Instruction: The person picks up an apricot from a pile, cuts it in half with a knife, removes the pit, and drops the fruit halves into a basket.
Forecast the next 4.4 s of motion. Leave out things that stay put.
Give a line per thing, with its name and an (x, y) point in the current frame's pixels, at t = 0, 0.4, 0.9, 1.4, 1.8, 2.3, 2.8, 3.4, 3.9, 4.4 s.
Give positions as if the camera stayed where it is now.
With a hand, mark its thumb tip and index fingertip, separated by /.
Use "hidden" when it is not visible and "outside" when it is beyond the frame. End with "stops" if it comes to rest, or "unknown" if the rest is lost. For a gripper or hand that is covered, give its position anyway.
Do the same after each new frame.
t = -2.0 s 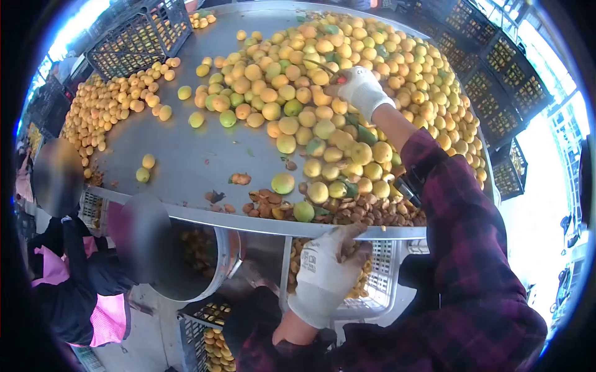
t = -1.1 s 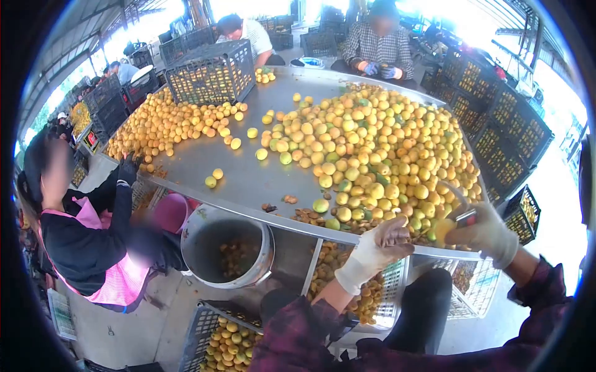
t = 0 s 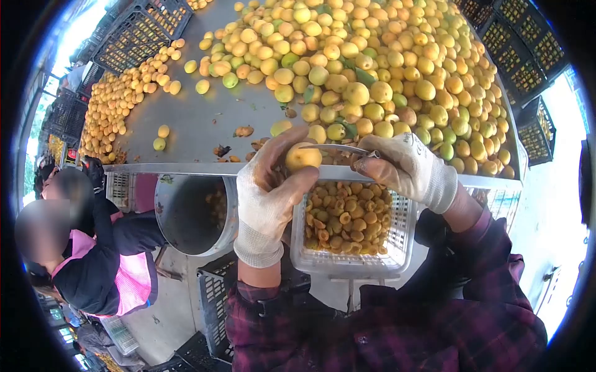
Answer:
curved knife with red handle: (370, 153) (367, 170) (344, 169) (330, 160) (317, 158) (355, 161) (363, 129) (391, 123) (469, 107) (422, 154)
yellow-orange apricot: (304, 158) (315, 174) (311, 152) (306, 151) (298, 154) (259, 148) (335, 165) (374, 157) (343, 169) (325, 164)
orange apricot half: hidden hidden hidden hidden hidden hidden hidden (339, 176) (366, 159) (366, 159)
left hand: (313, 174)/(301, 133) (319, 191)/(320, 153) (312, 150)/(314, 128) (311, 147)/(314, 140) (309, 145)/(315, 145) (248, 147)/(269, 136) (341, 172)/(337, 149) (363, 191)/(341, 134) (356, 171)/(348, 148) (333, 166)/(330, 151)
right hand: (362, 165)/(362, 156) (364, 187)/(364, 169) (333, 184)/(330, 164) (322, 184)/(328, 154) (313, 190)/(314, 166) (336, 182)/(339, 184) (348, 164)/(339, 166) (384, 150)/(368, 146) (459, 95)/(422, 130) (369, 157)/(364, 145)

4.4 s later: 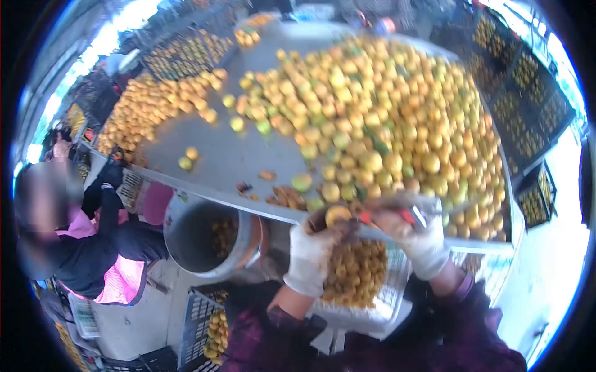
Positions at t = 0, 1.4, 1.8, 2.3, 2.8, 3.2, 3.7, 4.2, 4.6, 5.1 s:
curved knife with red handle: (416, 218) (418, 210) (405, 222) (408, 198) (427, 167) (332, 118) (301, 141) (346, 172) (366, 192) (376, 202)
yellow-orange apricot: hidden hidden hidden hidden hidden hidden hidden (307, 197) (305, 209) (327, 206)
left hand: (345, 220)/(344, 208) (345, 218)/(338, 202) (350, 229)/(347, 212) (353, 219)/(351, 206) (368, 240)/(370, 233) (370, 247)/(369, 234) (341, 237)/(339, 223) (315, 209)/(307, 178) (310, 221)/(305, 188) (327, 213)/(327, 187)
right hand: (376, 217)/(373, 207) (372, 209)/(370, 204) (364, 222)/(369, 212) (384, 187)/(372, 197) (407, 155)/(397, 161) (318, 131)/(334, 125) (299, 151)/(308, 137) (325, 207)/(321, 177) (335, 209)/(338, 195) (351, 219)/(351, 198)

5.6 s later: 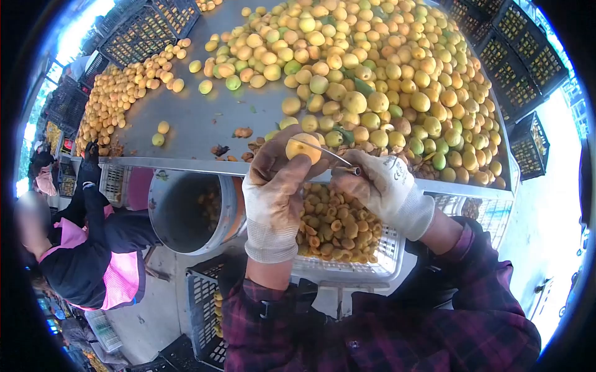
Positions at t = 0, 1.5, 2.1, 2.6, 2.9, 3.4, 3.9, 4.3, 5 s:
curved knife with red handle: (353, 169) (329, 174) (329, 178) (348, 159) (370, 134) (429, 117) (417, 144) (389, 130) (425, 98)
yellow-orange apricot: (304, 149) (304, 161) (301, 163) (280, 167) (302, 175) (329, 180) (343, 181) hidden hidden
left hand: (304, 157)/(295, 131) (306, 160)/(308, 166) (315, 161)/(316, 170) (275, 169)/(296, 155) (298, 175)/(311, 165) (339, 185)/(341, 162) (358, 198)/(361, 181) (352, 198)/(348, 172) (350, 151)/(347, 136)
right hand: (335, 187)/(344, 167) (313, 187)/(317, 178) (316, 193)/(316, 180) (334, 167)/(333, 191) (348, 145)/(351, 154) (408, 114)/(394, 139) (367, 146)/(362, 146) (362, 122)/(358, 147) (423, 72)/(407, 88)

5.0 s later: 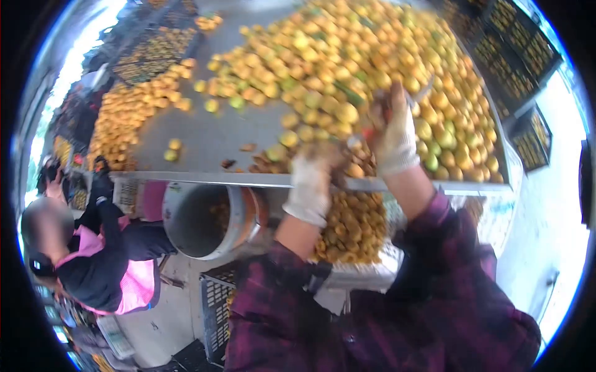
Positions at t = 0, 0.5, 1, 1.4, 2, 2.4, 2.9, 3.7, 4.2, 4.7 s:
curved knife with red handle: (402, 105) (358, 155) (367, 153) (313, 142) (333, 107) (317, 59) (327, 62) (290, 60) (227, 88) (243, 76)
orange apricot half: (355, 170) (294, 152) (355, 188) hidden hidden hidden hidden hidden hidden hidden
left hand: (338, 159)/(336, 146) (300, 138)/(304, 135) (329, 211)/(332, 193) (340, 218)/(339, 201) (349, 234)/(346, 219) (350, 211)/(348, 200) (344, 197)/(340, 186) (331, 186)/(328, 179) (315, 189)/(312, 186) (312, 190)/(312, 180)
right hand: (398, 81)/(385, 98) (352, 170)/(364, 160) (357, 165)/(364, 164) (313, 159)/(312, 139) (318, 128)/(332, 123) (313, 71)/(321, 56) (325, 77)/(334, 69) (292, 65)/(299, 55) (226, 94)/(230, 85) (234, 93)/(246, 93)

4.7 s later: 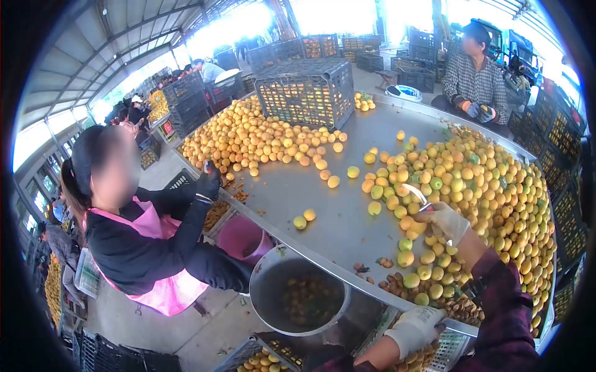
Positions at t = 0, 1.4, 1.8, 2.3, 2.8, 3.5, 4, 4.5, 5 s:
curved knife with red handle: (426, 206) (531, 292) (498, 300) (490, 295) (484, 311) (471, 325) (464, 330) hidden hidden
large yellow apricot: (419, 224) (513, 314) (480, 307) (455, 293) (456, 306) (448, 323) (452, 316) (449, 305) (451, 305)
left hand: (442, 326)/(440, 317) (484, 316)/(487, 293) (483, 316)/(486, 300) (460, 304)/(456, 280) (459, 321)/(463, 289) (461, 336)/(462, 313) (465, 320)/(462, 311) (461, 298)/(454, 287) (464, 301)/(457, 296)
right hand: (415, 219)/(419, 221) (522, 303)/(511, 312) (492, 306)/(481, 301) (486, 300)/(484, 293) (484, 316)/(475, 314) (469, 334)/(464, 324) (457, 340)/(454, 330) (451, 330)/(453, 314) (442, 326)/(449, 309)

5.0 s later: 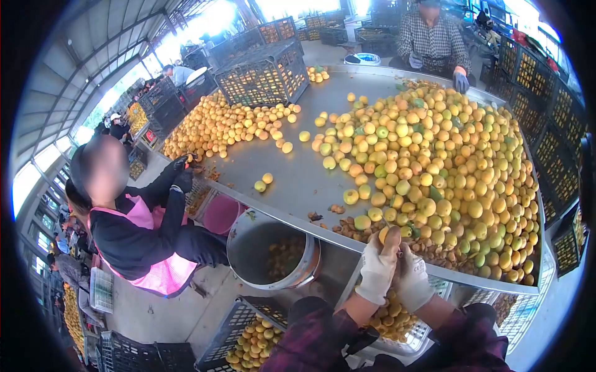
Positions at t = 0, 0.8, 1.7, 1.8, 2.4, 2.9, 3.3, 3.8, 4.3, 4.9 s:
curved knife with red handle: hidden (442, 235) (456, 237) (446, 255) (454, 231) (473, 235) (453, 222) (396, 268) (444, 218) (408, 251)
large yellow apricot: (388, 236) (385, 231) (408, 251) (402, 247) (408, 255) (415, 260) (408, 264) (402, 258) (395, 251) hidden
left hand: (398, 230)/(396, 228) (388, 227)/(393, 224) (403, 240)/(425, 234) (401, 240)/(422, 229) (413, 242)/(413, 236) (405, 236)/(424, 250) (413, 250)/(410, 239) (374, 252)/(384, 246) (388, 230)/(399, 241) (392, 240)/(395, 246)
right hand: (393, 264)/(398, 245) (428, 251)/(430, 236) (445, 255)/(433, 250) (434, 273)/(424, 268) (434, 240)/(434, 231) (464, 218)/(451, 248) (450, 215)/(436, 241) (381, 263)/(385, 263) (416, 221)/(416, 224) (400, 265)/(405, 250)

